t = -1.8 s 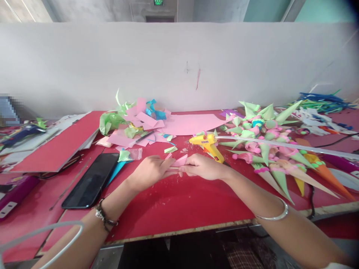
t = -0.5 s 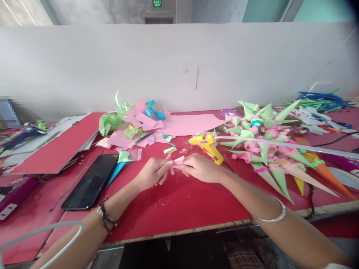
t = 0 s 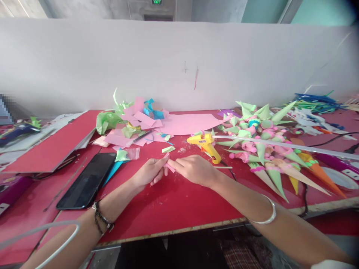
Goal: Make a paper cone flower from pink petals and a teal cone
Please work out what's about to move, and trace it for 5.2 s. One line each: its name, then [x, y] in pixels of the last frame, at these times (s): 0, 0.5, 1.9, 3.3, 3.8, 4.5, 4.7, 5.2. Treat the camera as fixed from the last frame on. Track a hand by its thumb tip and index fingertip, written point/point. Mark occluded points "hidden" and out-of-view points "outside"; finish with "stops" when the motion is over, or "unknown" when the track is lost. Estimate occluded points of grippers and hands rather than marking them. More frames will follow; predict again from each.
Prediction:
pink paper petal: [171, 166] [174, 161] [168, 161] hidden [150, 147] stops
pink paper petal: hidden [164, 166] [164, 166] [164, 166] [164, 166] [175, 153] [171, 154] [171, 154]
thin wooden stick: [203, 167] [192, 163] [192, 165] [187, 156] [188, 155] [190, 155] [190, 155] [188, 160]
left hand: [169, 155]/[166, 175] [169, 159]/[160, 172] [166, 157]/[157, 170] [147, 143]/[144, 150] [166, 166]/[161, 158] [172, 158]/[174, 159] [172, 158]/[171, 163] [172, 160]/[171, 160]
right hand: [176, 165]/[170, 163] [173, 165]/[170, 168] [173, 165]/[176, 173] [178, 158]/[175, 148] [181, 154]/[174, 152] [180, 154]/[184, 160] [178, 156]/[177, 156] [175, 157]/[171, 161]

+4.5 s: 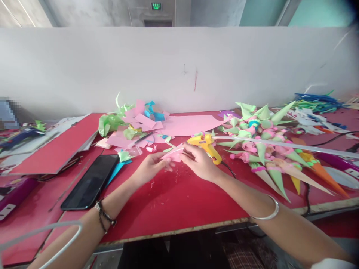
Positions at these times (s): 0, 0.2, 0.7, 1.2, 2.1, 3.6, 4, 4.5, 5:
pink paper petal: [174, 153] [171, 155] [170, 154] [171, 156] [174, 156] [176, 155] [176, 156] [176, 162] [175, 163]
thin wooden stick: [190, 155] [189, 155] [188, 161] [185, 164] [187, 164] [194, 164] [187, 164] [189, 167] [192, 167]
left hand: [172, 159]/[174, 160] [172, 158]/[172, 164] [172, 161]/[171, 161] [170, 161]/[165, 171] [170, 164]/[171, 167] [169, 156]/[166, 171] [172, 164]/[171, 169] [172, 167]/[166, 177] [168, 158]/[168, 176]
right hand: [180, 155]/[184, 160] [178, 156]/[177, 156] [176, 158]/[172, 162] [174, 163]/[165, 164] [176, 165]/[168, 164] [174, 162]/[167, 160] [175, 163]/[178, 177] [176, 168]/[182, 179] [174, 167]/[166, 167]

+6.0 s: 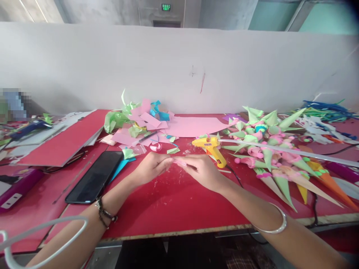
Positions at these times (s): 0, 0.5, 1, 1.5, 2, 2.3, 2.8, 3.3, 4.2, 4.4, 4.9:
pink paper petal: [176, 159] [176, 160] [174, 162] [173, 161] [174, 161] [177, 158] [166, 159] [174, 163] [178, 157] [177, 158] [174, 157]
thin wooden stick: [201, 167] [206, 164] [207, 167] [215, 162] [203, 166] [201, 164] [195, 166] stops
left hand: [172, 159]/[165, 171] [174, 157]/[169, 170] [173, 156]/[164, 173] [173, 153]/[166, 169] [171, 154]/[167, 164] [171, 155]/[171, 156] [161, 153]/[163, 149] [167, 160]/[169, 157] [173, 163]/[176, 163] [174, 163]/[175, 164] [165, 160]/[170, 160]
right hand: [180, 164]/[171, 161] [180, 163]/[180, 166] [180, 166]/[179, 166] [184, 162]/[178, 158] [178, 164]/[180, 167] [179, 162]/[177, 160] [184, 164]/[176, 152] [174, 172]/[170, 163] [179, 161]/[171, 152] [179, 162]/[172, 154] [178, 163]/[173, 154]

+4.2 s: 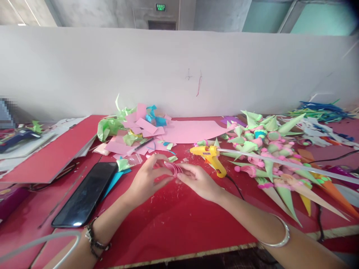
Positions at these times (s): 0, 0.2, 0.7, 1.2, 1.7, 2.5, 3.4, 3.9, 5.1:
pink paper petal: hidden hidden hidden hidden hidden hidden [153, 160] [173, 170] [173, 168]
pink paper petal: [176, 170] [175, 171] [172, 170] [172, 172] [172, 171] [174, 174] [180, 168] [182, 175] [182, 175]
left hand: [171, 177]/[173, 176] [171, 177]/[172, 178] [162, 173]/[167, 173] [161, 174]/[166, 174] [161, 175]/[166, 175] [163, 177]/[168, 178] [151, 163]/[152, 161] [164, 174]/[172, 172] [171, 178]/[171, 178]
right hand: [177, 175]/[168, 164] [176, 176]/[169, 166] [176, 176]/[171, 166] [176, 178]/[173, 166] [178, 175]/[176, 169] [182, 174]/[182, 177] [184, 167]/[191, 175] [176, 179]/[172, 164] [178, 175]/[173, 166]

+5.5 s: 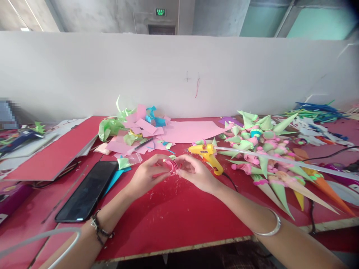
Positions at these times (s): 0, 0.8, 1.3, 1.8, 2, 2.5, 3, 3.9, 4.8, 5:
pink paper petal: [171, 165] [172, 166] [174, 166] [180, 165] [180, 163] [182, 162] [188, 154] [171, 169] [170, 175] [171, 175]
thin wooden stick: [185, 175] [185, 175] [185, 175] [185, 175] [190, 176] [178, 195] [152, 157] [147, 161] stops
left hand: [169, 173]/[172, 173] [171, 173]/[171, 175] [168, 173]/[169, 176] [165, 171]/[169, 164] [164, 173]/[166, 172] [144, 185]/[142, 191] [130, 174]/[130, 177] [171, 169]/[171, 158] [166, 176]/[163, 171] [166, 178]/[165, 176]
right hand: [176, 171]/[173, 163] [179, 168]/[175, 163] [183, 167]/[183, 166] [186, 164]/[187, 164] [186, 163]/[187, 164] [187, 159]/[188, 161] [192, 151]/[195, 153] [182, 166]/[185, 168] [179, 173]/[180, 175] [180, 173]/[181, 174]

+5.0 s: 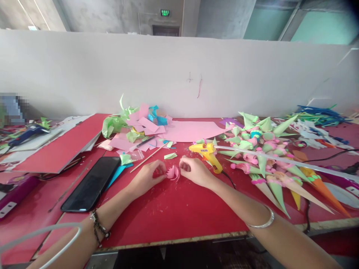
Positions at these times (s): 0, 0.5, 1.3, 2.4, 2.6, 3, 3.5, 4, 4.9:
pink paper petal: [171, 172] [171, 171] [161, 146] [169, 157] stops
yellow hot glue gun: [205, 152] [205, 152] [203, 149] [195, 156] [195, 156] [195, 156] [194, 158] [195, 156] [197, 152]
left hand: [166, 175]/[165, 173] [166, 176]/[166, 177] [154, 152]/[151, 154] [157, 160]/[159, 162] stops
right hand: [181, 170]/[181, 171] [185, 165]/[183, 163] [209, 156]/[207, 153] [195, 168]/[195, 166] [196, 168]/[197, 167] [197, 168]/[198, 168] [199, 169]/[199, 170] [199, 168]/[199, 168] [202, 164]/[204, 164]

